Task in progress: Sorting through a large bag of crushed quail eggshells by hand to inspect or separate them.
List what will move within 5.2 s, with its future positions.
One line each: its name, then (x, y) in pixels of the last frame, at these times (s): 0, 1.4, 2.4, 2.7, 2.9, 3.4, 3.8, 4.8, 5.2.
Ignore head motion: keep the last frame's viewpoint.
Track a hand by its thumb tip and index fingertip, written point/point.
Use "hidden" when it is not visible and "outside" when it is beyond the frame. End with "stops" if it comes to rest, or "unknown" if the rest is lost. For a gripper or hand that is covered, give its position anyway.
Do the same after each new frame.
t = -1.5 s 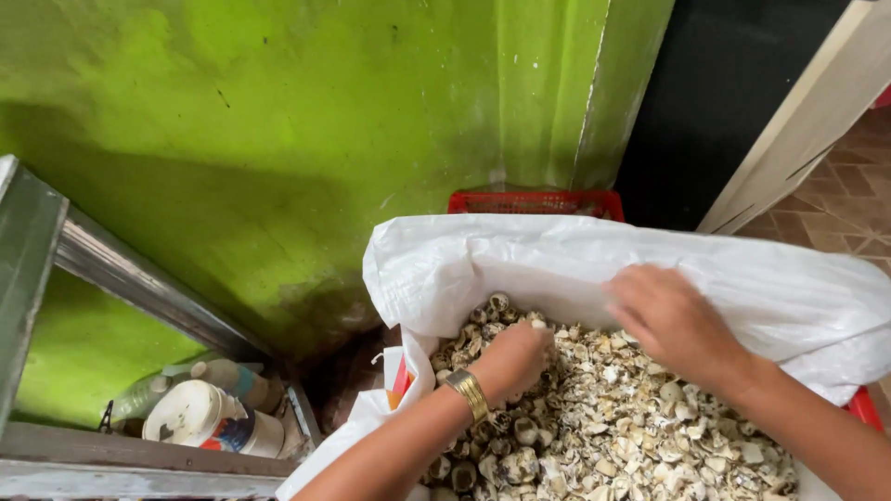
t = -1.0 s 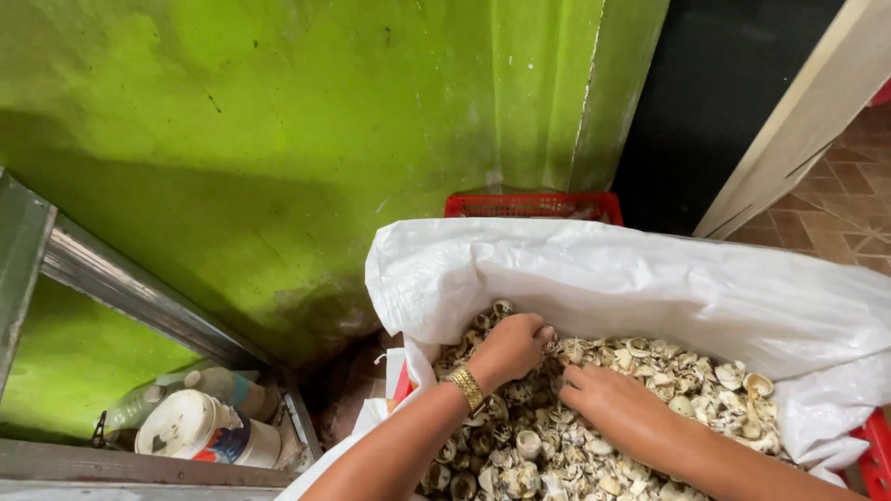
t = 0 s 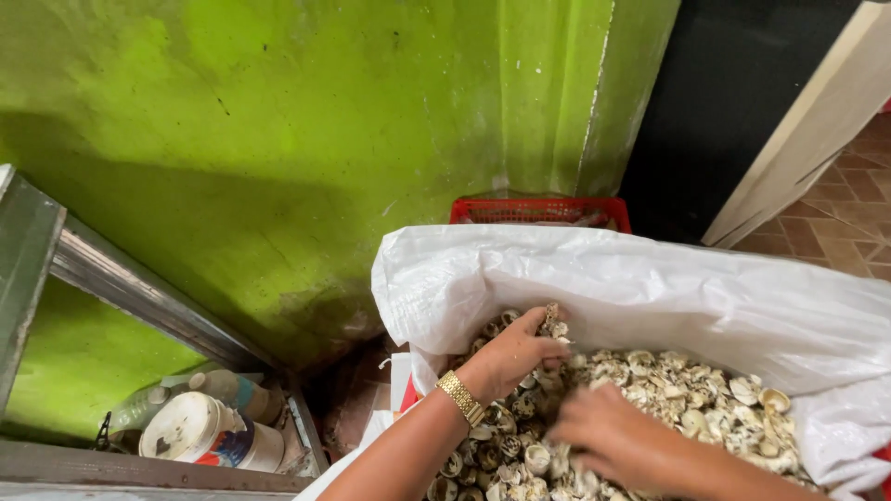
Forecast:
white woven sack: (620, 302) (620, 302) (620, 302) (635, 288) (633, 272) (623, 284) stops
small eggshell fragment: hidden (575, 353) (601, 336) hidden hidden hidden hidden hidden hidden
left hand: (569, 338)/(571, 323) (581, 346)/(589, 359) (577, 329)/(563, 357) (530, 295)/(534, 319) (520, 283)/(523, 304) (540, 303)/(542, 322) (588, 343)/(585, 309) (572, 337)/(580, 348) (561, 313)/(564, 347)
right hand: (573, 449)/(549, 440) (577, 357)/(588, 372) (592, 343)/(583, 337) (611, 326)/(598, 324) (599, 304)/(583, 300) (574, 360)/(567, 347) (575, 317)/(567, 330) (573, 332)/(579, 346) (577, 329)/(558, 305)

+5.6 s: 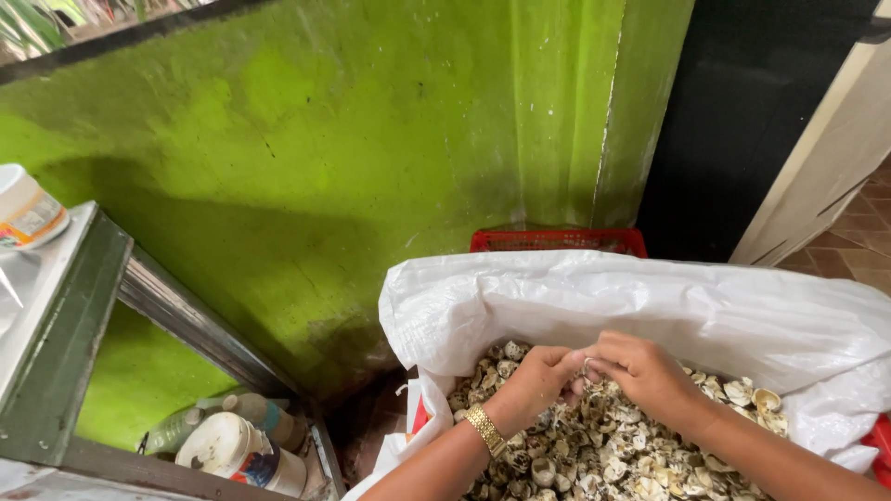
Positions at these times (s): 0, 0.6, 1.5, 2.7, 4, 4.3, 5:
pale broken quail eggshell: (586, 367) (586, 365) (568, 353) (564, 344) hidden hidden hidden
left hand: (583, 356)/(592, 380) (580, 357)/(587, 371) (565, 340)/(566, 362) (557, 343)/(565, 342) (591, 378)/(586, 360) (592, 359)/(596, 370) (590, 358)/(602, 374)
right hand: (592, 366)/(584, 375) (594, 360)/(592, 375) (605, 363)/(594, 366) (618, 368)/(604, 359) (596, 383)/(585, 352) (585, 383)/(580, 378) (596, 365)/(593, 367)

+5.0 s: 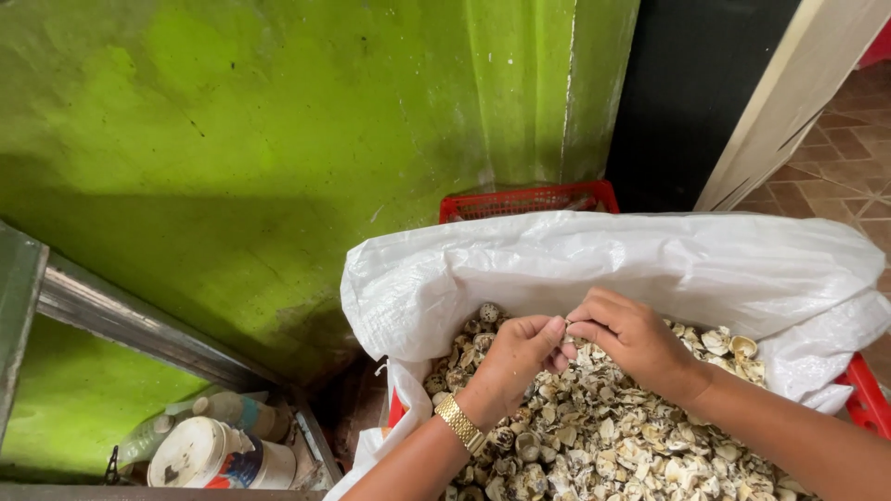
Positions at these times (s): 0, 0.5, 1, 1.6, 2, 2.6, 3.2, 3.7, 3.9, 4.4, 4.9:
left hand: (565, 319)/(579, 333) (572, 333)/(580, 358) (558, 325)/(572, 332) (584, 335)/(578, 318) (561, 340)/(561, 347) (529, 330)/(528, 355) (540, 341)/(520, 363) (597, 366)/(577, 332) (581, 344)/(573, 335) (550, 319)/(534, 354) (557, 342)/(546, 363)
right hand: (572, 326)/(569, 328) (575, 320)/(586, 341) (578, 326)/(554, 317) (578, 319)/(584, 343) (575, 333)/(563, 348) (559, 451)/(548, 430) (602, 426)/(602, 425) (579, 335)/(568, 329) (580, 335)/(561, 334) (590, 347)/(572, 338) (585, 391)/(588, 400)

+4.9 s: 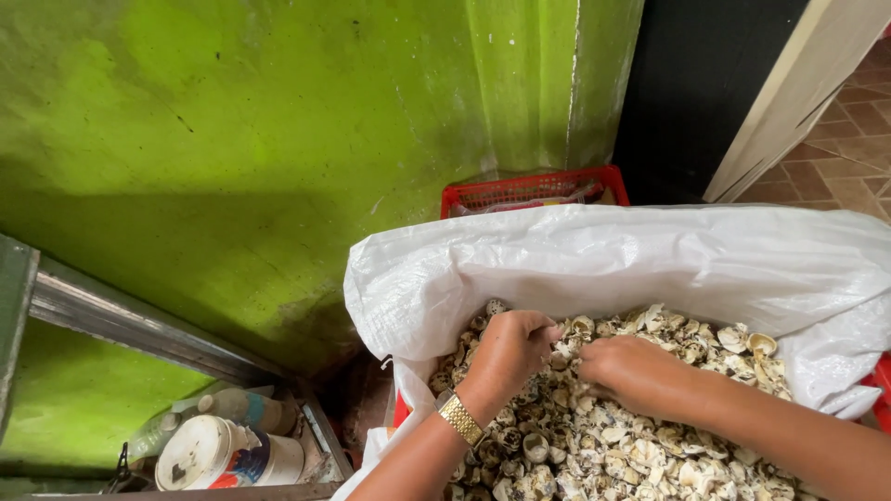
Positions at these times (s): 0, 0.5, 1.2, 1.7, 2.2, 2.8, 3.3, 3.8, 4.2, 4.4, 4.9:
handful of crushed eggshells: hidden hidden hidden (602, 352) (596, 329) (588, 331) (600, 338) (599, 335) (597, 350) (591, 347) (590, 341)
left hand: (566, 335)/(555, 357) (564, 341)/(548, 355) (560, 361)/(565, 349) (556, 350)/(555, 345) (574, 325)/(569, 333) (585, 347)/(577, 330) (570, 330)/(579, 322) (571, 316)/(556, 349) (575, 336)/(574, 335) (578, 342)/(583, 318) (570, 317)/(580, 317)
right hand: (594, 383)/(597, 392) (608, 357)/(579, 363) (588, 415)/(558, 380) (607, 345)/(580, 332) (590, 345)/(577, 334) (591, 337)/(572, 338) (596, 304)/(570, 353) (600, 308)/(581, 314) (591, 330)/(582, 342) (589, 334)/(584, 347) (588, 332)/(573, 338)

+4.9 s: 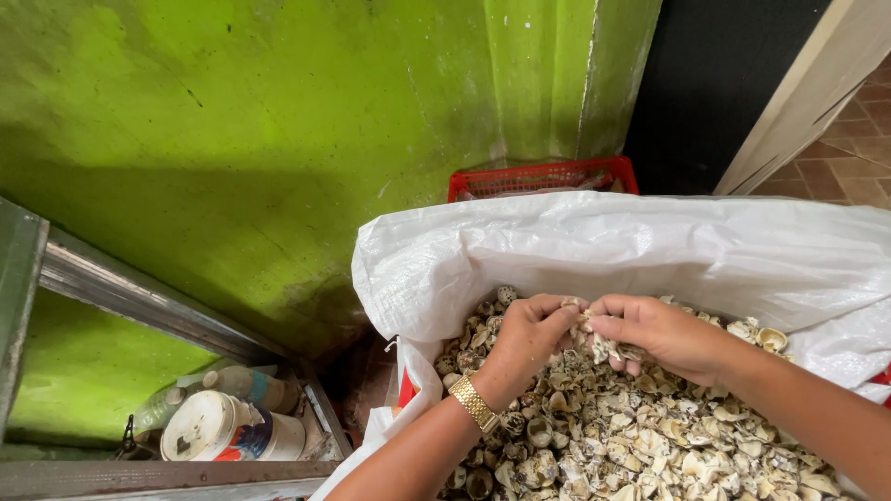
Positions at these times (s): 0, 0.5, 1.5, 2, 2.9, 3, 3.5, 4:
handful of crushed eggshells: (596, 334) (601, 319) (613, 319) (606, 334) hidden hidden hidden hidden
small clump of eggshell fragments: hidden hidden hidden hidden (572, 305) (565, 306) (575, 325) hidden
left hand: (577, 309)/(587, 309) (554, 302)/(573, 298) (590, 314)/(595, 314) (554, 288)/(558, 312) (562, 296)/(575, 320) (557, 288)/(565, 323) (567, 331)/(587, 308) (580, 328)/(571, 311)
right hand: (594, 324)/(578, 330) (604, 326)/(578, 333) (605, 292)/(568, 323) (601, 351)/(574, 335) (594, 338)/(577, 322) (591, 340)/(574, 325) (598, 350)/(590, 331) (586, 347)/(583, 333)

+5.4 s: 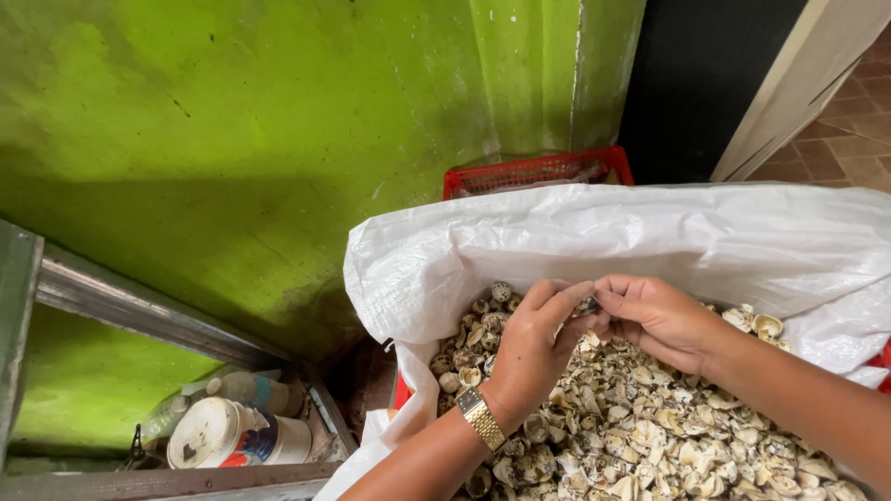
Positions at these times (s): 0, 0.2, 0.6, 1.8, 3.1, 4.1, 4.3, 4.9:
left hand: (603, 320)/(594, 292) (593, 312)/(593, 296) (575, 302)/(577, 297) (576, 309)/(585, 309) (586, 310)/(592, 352) (561, 297)/(570, 309) (569, 306)/(572, 303) (582, 317)/(565, 347)
right hand: (596, 292)/(589, 310) (598, 291)/(592, 312) (587, 304)/(584, 301) (590, 322)/(584, 322) (591, 315)/(609, 340) (594, 315)/(578, 321) (597, 316)/(593, 326) (632, 331)/(609, 322)

